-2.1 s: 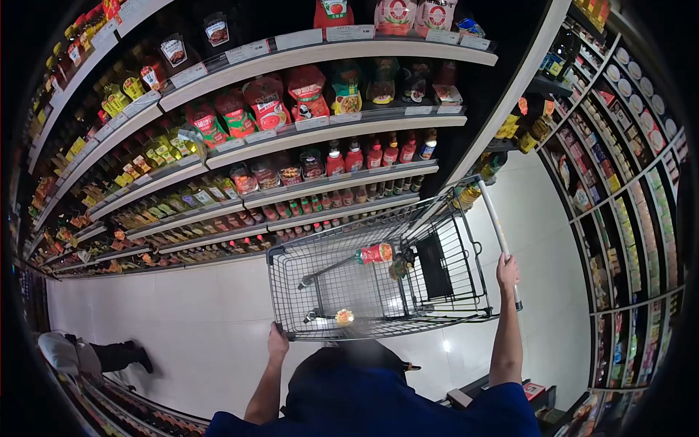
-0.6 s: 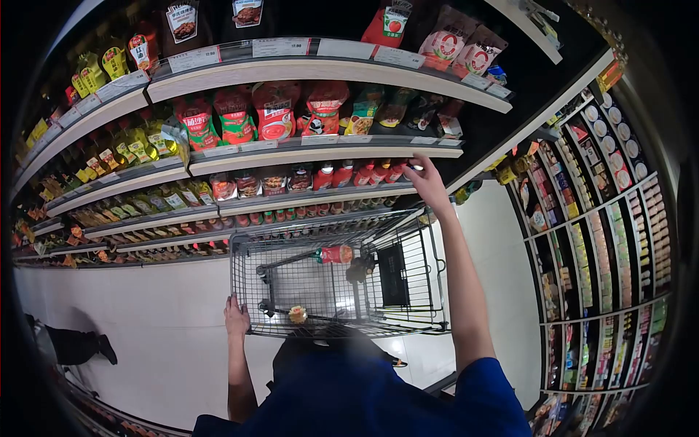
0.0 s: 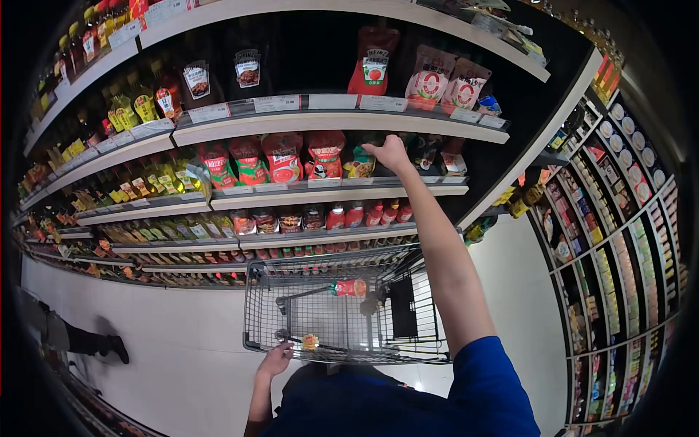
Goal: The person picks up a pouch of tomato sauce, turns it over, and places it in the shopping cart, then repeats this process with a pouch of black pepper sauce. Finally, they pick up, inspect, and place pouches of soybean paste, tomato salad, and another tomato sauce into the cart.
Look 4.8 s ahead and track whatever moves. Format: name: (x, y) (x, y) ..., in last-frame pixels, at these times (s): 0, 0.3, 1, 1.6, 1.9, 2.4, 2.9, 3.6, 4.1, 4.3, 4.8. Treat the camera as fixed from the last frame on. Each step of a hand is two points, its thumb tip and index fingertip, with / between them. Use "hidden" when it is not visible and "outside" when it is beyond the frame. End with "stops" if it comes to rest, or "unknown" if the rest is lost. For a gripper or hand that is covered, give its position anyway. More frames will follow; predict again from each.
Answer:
green and yellow soybean paste pouch: (360, 161) (367, 160) (352, 238) (365, 280) (363, 264) (353, 278) (346, 309) (368, 331) (381, 327) stops
wire shopping cart: (347, 306) (348, 302) (368, 299) (368, 299) (368, 299) (368, 299) (368, 299) (368, 299) (366, 303) (360, 303) (350, 305)
left hand: (293, 352)/(291, 346) (292, 347)/(291, 341) (332, 281)/(344, 256) (345, 296)/(394, 313) (370, 306)/(370, 289) (349, 301)/(354, 293) (340, 314)/(363, 322) (347, 358)/(340, 351) (341, 362)/(334, 357) (333, 355)/(329, 353) (322, 338)/(321, 338)
right hand: (363, 147)/(380, 143) (370, 160)/(381, 151) (376, 203)/(369, 202) (393, 237)/(376, 232) (406, 237)/(370, 228) (391, 272)/(370, 255) (359, 303)/(359, 285) (373, 333)/(377, 329) (388, 328)/(391, 327) (386, 333)/(388, 331) (373, 340)/(375, 336)

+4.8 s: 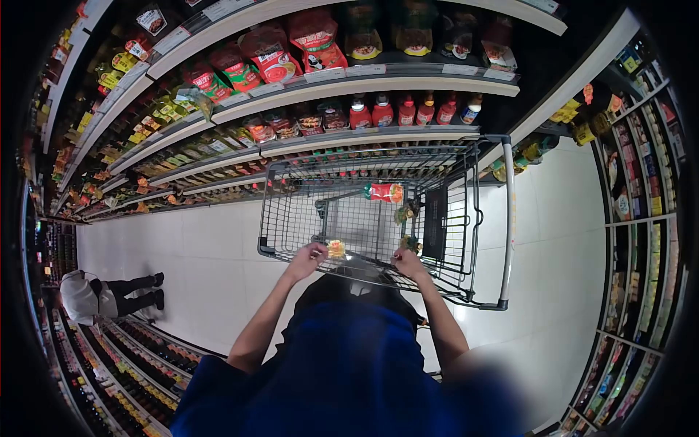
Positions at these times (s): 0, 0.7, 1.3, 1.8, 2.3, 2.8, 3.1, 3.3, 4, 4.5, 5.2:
red tomato sauce pouch with panda picture: (319, 44) (318, 40) (309, 46) (266, 139) (273, 189) (247, 201) (253, 186) (254, 189) (254, 193) (251, 201) (272, 213)
left hand: (326, 254)/(326, 254) (290, 50)/(281, 41) (277, 51)/(280, 44) (238, 100)/(247, 97) (252, 151)/(260, 154) (238, 161)/(258, 152) (234, 155)/(266, 155) (225, 155)/(260, 156) (243, 164)/(269, 166) (216, 167)/(258, 168) (267, 223)/(270, 204)
right hand: (391, 261)/(396, 256) (316, 58)/(336, 31) (308, 47)/(313, 31) (276, 148)/(250, 148) (288, 192)/(264, 186) (242, 227)/(237, 217) (240, 224)/(256, 202) (244, 225)/(263, 204) (272, 206)/(262, 208) (245, 238)/(253, 220) (258, 220)/(267, 204)

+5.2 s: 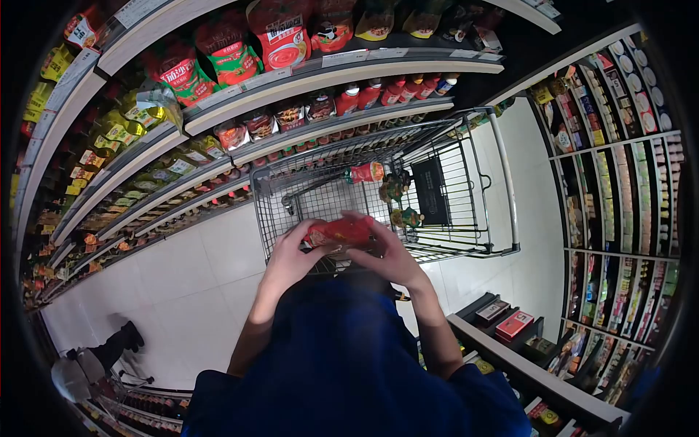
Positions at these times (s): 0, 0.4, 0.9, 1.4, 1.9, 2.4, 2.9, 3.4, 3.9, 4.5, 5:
red tomato sauce pouch with panda picture: (340, 234) (354, 239) (374, 238) (386, 237) (362, 243) stops
red tomato sauce pouch with white cap: (282, 36) (282, 36) (282, 36) (282, 36) (282, 36) (278, 35) (281, 43) (248, 175) (280, 215) (270, 202) (311, 250)
left hand: (333, 246)/(323, 223) (343, 248)/(340, 231) (296, 265)/(295, 263) (303, 268)/(299, 266) (304, 260)/(302, 259) (294, 257)/(293, 254) (268, 231)/(268, 224) (219, 200)/(268, 174) (302, 268)/(299, 223) (283, 242)/(283, 213) (312, 267)/(335, 308)
right hand: (351, 249)/(346, 225) (355, 243)/(363, 238) (397, 232)/(403, 236) (398, 240)/(397, 236) (371, 167)/(374, 154) (278, 21)/(300, 19) (282, 39)/(287, 23) (221, 143)/(239, 130) (247, 152)/(257, 146) (289, 188)/(274, 186) (319, 216)/(301, 191)

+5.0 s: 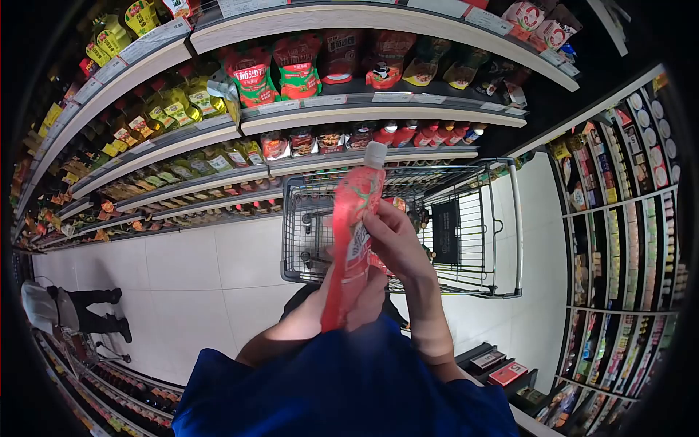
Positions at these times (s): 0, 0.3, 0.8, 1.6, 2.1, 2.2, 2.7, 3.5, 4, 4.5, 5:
red tomato sauce pouch with white cap: (353, 245) (373, 230) (372, 221) (402, 234) (402, 265) (411, 270) (418, 270) (411, 273) stops
left hand: (354, 257)/(364, 297) (356, 236)/(372, 231) (361, 244)/(371, 238) (361, 255)/(378, 234) (349, 289)/(353, 271) (343, 287)/(345, 270) (331, 281)/(327, 267) (338, 282)/(334, 270) (331, 287)/(328, 273) (333, 285)/(330, 272) (338, 284)/(334, 273)
right hand: (366, 216)/(352, 196) (387, 201)/(380, 203) (393, 191)/(387, 185) (397, 241)/(388, 235) (409, 265)/(407, 262) (417, 268)/(417, 267) (425, 266)/(427, 273) (357, 163)/(360, 149) (288, 68)/(316, 57) (304, 70)/(325, 47) (305, 59)/(317, 57)

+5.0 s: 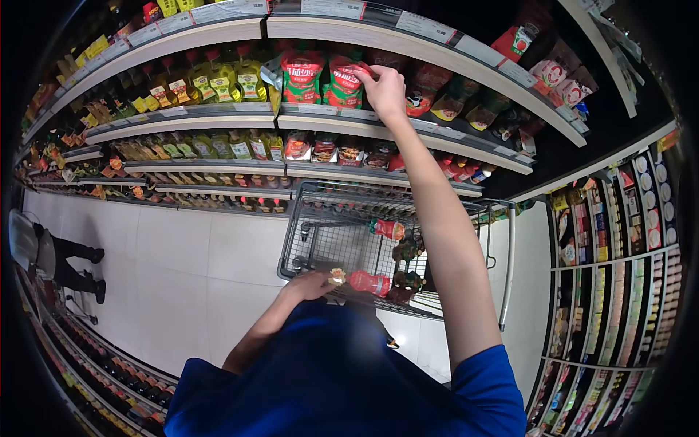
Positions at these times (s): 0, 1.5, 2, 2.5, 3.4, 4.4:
red and green tomato sauce pouch: (347, 83) (356, 249) (341, 249) (361, 252) (346, 274) (399, 277)
left hand: (335, 288)/(332, 277) (341, 247)/(380, 263) (337, 255)/(355, 278) (359, 280)/(355, 266) (348, 258)/(351, 298) (326, 290)/(318, 281)
right hand: (358, 72)/(367, 73) (391, 207)/(380, 205) (379, 207)/(366, 206) (392, 215)/(365, 207) (378, 263)/(379, 240) (404, 271)/(408, 274)

